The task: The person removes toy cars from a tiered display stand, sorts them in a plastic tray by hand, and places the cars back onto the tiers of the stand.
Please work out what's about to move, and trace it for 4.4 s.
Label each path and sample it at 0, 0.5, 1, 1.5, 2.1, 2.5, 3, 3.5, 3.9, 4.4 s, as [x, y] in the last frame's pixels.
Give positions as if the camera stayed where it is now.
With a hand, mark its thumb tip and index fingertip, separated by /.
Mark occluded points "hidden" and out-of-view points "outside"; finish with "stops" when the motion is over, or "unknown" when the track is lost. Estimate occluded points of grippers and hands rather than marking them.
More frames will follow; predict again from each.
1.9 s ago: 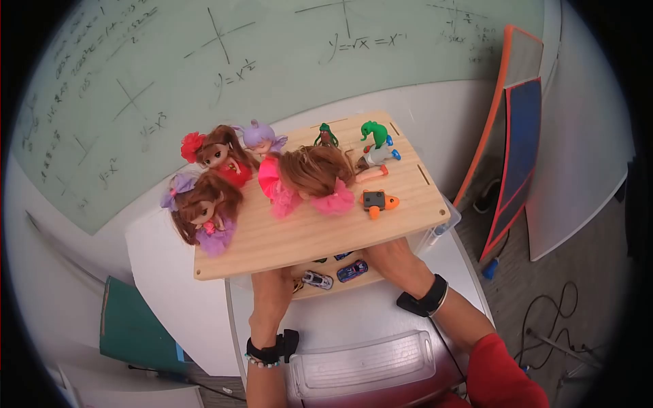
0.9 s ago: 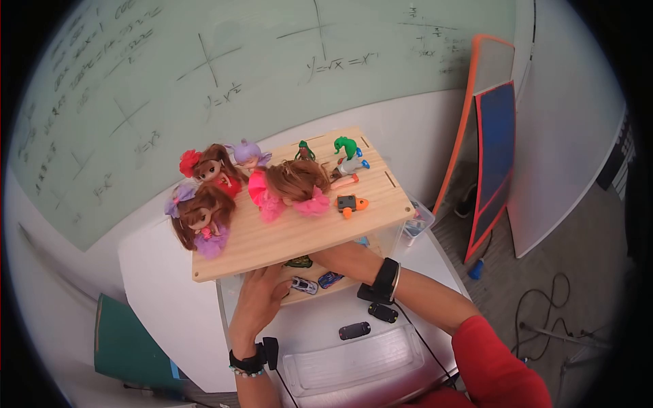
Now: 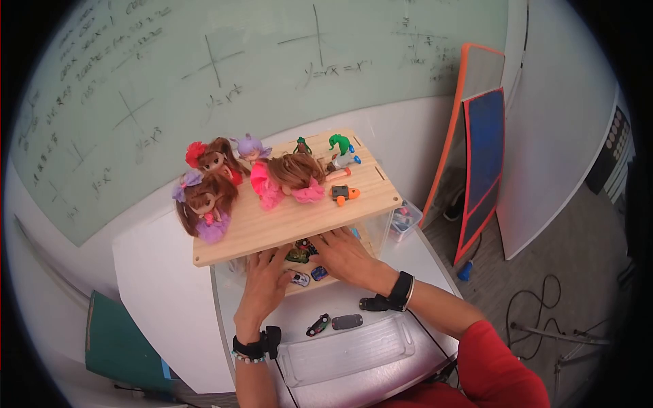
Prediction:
light blue and pink toy van: [354, 233] [354, 233] [354, 233] [354, 233] [354, 233] [354, 233] [354, 233] [354, 233] [369, 299] [344, 302]
silver toy car: [298, 277] [298, 277] [298, 277] [298, 277] [298, 277] [295, 275] [283, 280] [290, 300] [290, 312] hidden
dark blue toy car: [320, 272] [320, 272] [320, 272] [320, 272] [321, 272] [328, 284] [337, 286] [345, 292] [345, 292] hidden
yellow toy car: hidden hidden hidden [279, 289] [309, 306] [309, 306] [309, 306] [309, 306] [309, 306] [318, 316]
green camouflage toy car: [298, 256] [306, 282] hidden hidden hidden hidden hidden hidden hidden hidden
left hand: [289, 276]/[288, 247] [296, 284]/[298, 262] [289, 285]/[288, 265] [279, 311]/[277, 285] [296, 302]/[299, 273] [293, 301]/[304, 275] [292, 301]/[297, 294] [290, 309]/[296, 289] [290, 336]/[295, 305] [309, 335]/[318, 287]
right hand: [314, 259]/[309, 232] [319, 278]/[318, 261] [342, 274]/[341, 259] [361, 276]/[349, 259] [344, 277]/[329, 262] [340, 288]/[335, 273] [346, 290]/[341, 278] [380, 309]/[365, 288] [391, 318]/[367, 284] [360, 317]/[336, 281]

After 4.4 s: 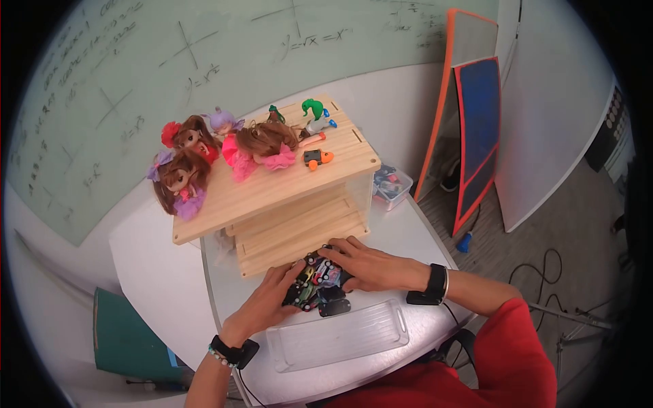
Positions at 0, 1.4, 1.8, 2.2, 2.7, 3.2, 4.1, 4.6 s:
light blue and pink toy van: [330, 275] hidden [373, 304] stops
silver toy car: hidden hidden hidden [268, 312] [292, 314] hidden hidden hidden
yellow toy car: [305, 291] hidden hidden hidden hidden [305, 276] [327, 359] [351, 358]
green camouflage toy car: hidden hidden [339, 286] [371, 344] stops
left hand: [298, 311]/[303, 260] [308, 313]/[313, 268] [301, 330]/[319, 314] [276, 326]/[273, 281] [285, 320]/[288, 272] [311, 298]/[309, 251] [320, 361]/[325, 315] [308, 342]/[314, 316]
right hand: [349, 291]/[322, 254] [340, 298]/[318, 274] [358, 299]/[336, 277] [395, 297]/[369, 259] [385, 297]/[350, 262] [332, 284]/[309, 261] [359, 346]/[324, 324] [364, 295]/[328, 286]

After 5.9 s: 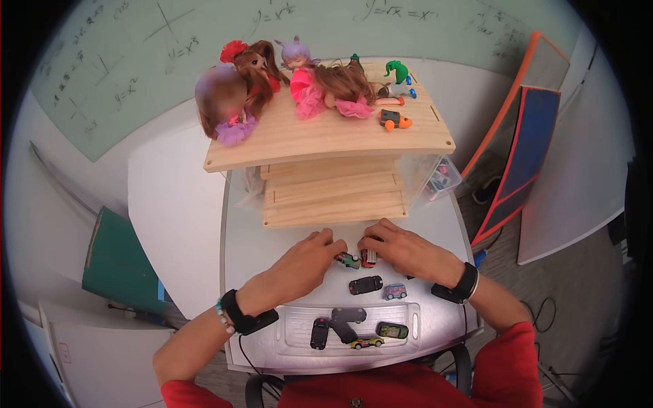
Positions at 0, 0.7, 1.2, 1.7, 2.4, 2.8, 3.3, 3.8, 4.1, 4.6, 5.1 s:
clear plastic tray: [349, 326] [349, 326] [349, 326] [349, 326] [349, 326] [339, 334] [346, 284] [349, 277] stops
light blue and pink toy van: [395, 292] [395, 292] [393, 294] [390, 297] [372, 317] [345, 340] [350, 312] [354, 285] [354, 278] [350, 292] [339, 271]
red and white toy car: [368, 256] [369, 258] [368, 327] [368, 327] hidden hidden hidden hidden hidden hidden hidden
left hand: [326, 263]/[342, 253] [307, 342]/[335, 325] [347, 290]/[360, 268] [357, 294]/[368, 277] [315, 347]/[324, 323] [293, 329]/[294, 309] [282, 275]/[300, 259] [287, 269]/[301, 254] [291, 265]/[298, 249] [346, 303]/[354, 271] [343, 296]/[326, 254]
right hand: [385, 258]/[364, 248] [387, 261]/[369, 250] [398, 330]/[377, 319] [401, 304]/[380, 289] [387, 324]/[367, 312] [375, 340]/[354, 329] [369, 297]/[355, 286] [365, 292]/[354, 278] [364, 291]/[352, 271] [352, 282]/[347, 256] [344, 286]/[347, 256]

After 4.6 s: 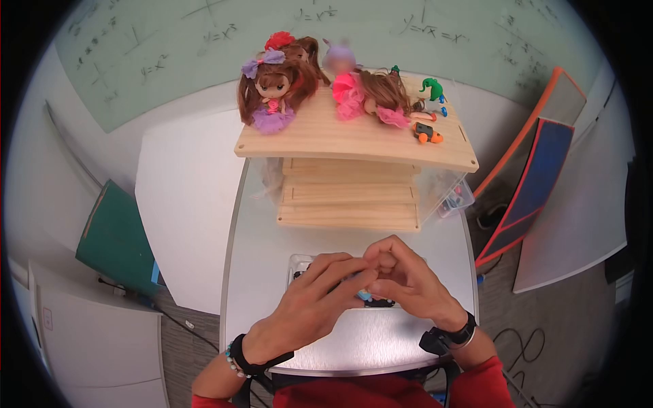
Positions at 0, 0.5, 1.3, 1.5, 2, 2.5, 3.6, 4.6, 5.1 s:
light blue and pink toy van: [365, 294] [356, 272] [318, 277] [322, 278] [316, 279] [316, 281] [310, 284] [312, 289] [316, 281]
white toy car with pink markings: hidden hidden hidden hidden [380, 268] [344, 274] [334, 276] [332, 289] [342, 274]
left hand: [358, 305]/[373, 273] [355, 298]/[345, 255] [323, 287]/[315, 266] [326, 288]/[320, 266] [322, 288]/[315, 268] [319, 289]/[311, 269] [318, 289]/[308, 271] [317, 295]/[311, 272] [326, 297]/[312, 269]
right hand: [368, 284]/[366, 259] [360, 288]/[366, 258] [367, 294]/[341, 289] [364, 294]/[346, 284] [369, 281]/[372, 267] [328, 290]/[329, 260] [318, 281]/[317, 268] [319, 303]/[307, 279] [321, 285]/[317, 265]

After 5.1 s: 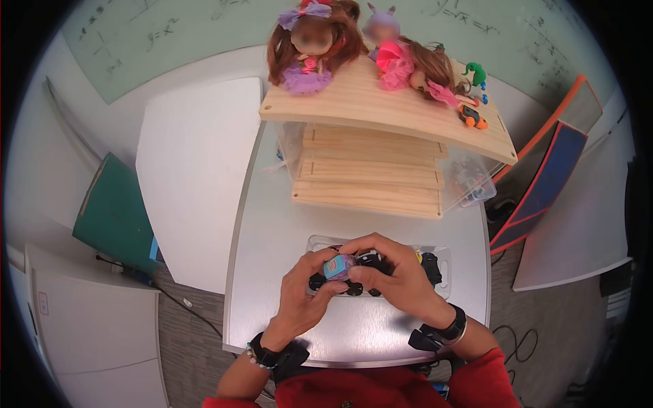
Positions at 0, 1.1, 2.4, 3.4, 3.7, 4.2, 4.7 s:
light blue and pink toy van: [338, 267] [335, 266] [322, 269] [279, 254] [280, 254] [297, 247] [351, 149]
white toy car with pink markings: [371, 261] [367, 261] [370, 268] [364, 254] [367, 259] [393, 246] [395, 160]
left hand: [347, 285]/[334, 254] [338, 280]/[322, 249] [318, 282]/[322, 253] [260, 262]/[294, 253] [265, 265]/[296, 244] [288, 255]/[301, 237] [348, 155]/[343, 135]
right hand: [348, 273]/[342, 250] [343, 278]/[341, 253] [355, 286]/[350, 254] [356, 273]/[360, 241] [361, 274]/[359, 241] [397, 263]/[400, 227] [404, 179]/[401, 149]

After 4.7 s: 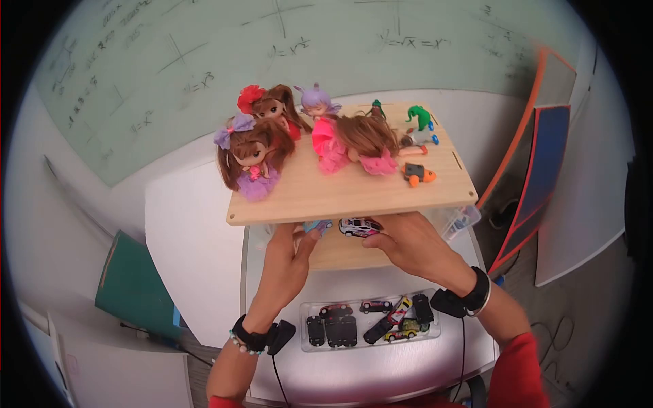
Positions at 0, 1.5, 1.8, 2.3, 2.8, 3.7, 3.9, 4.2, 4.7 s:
light blue and pink toy van: [317, 225] hidden [308, 212] stops
white toy car with pink markings: [359, 226] hidden [339, 206] stops
dark blue toy car: [375, 306] [375, 306] [375, 306] [373, 319] [371, 331] [386, 320] [392, 307] [376, 312] hidden
red toy car with flame pattern: [336, 310] hidden hidden hidden hidden [341, 337] [342, 331] [351, 337] [357, 337]
left hand: [315, 232]/[309, 213] [329, 314]/[340, 301] [333, 332]/[344, 314] [329, 329]/[338, 321] [327, 331]/[334, 320] [326, 341]/[336, 328] [339, 340]/[342, 318] [354, 347]/[358, 310] [361, 344]/[364, 314]
right hand: [369, 243]/[361, 215] [392, 269]/[382, 252] [398, 329]/[383, 314] [388, 328]/[381, 320] [381, 337]/[382, 323] [395, 318]/[391, 306] [399, 305]/[395, 295] [384, 310]/[378, 301] [371, 329]/[366, 319]

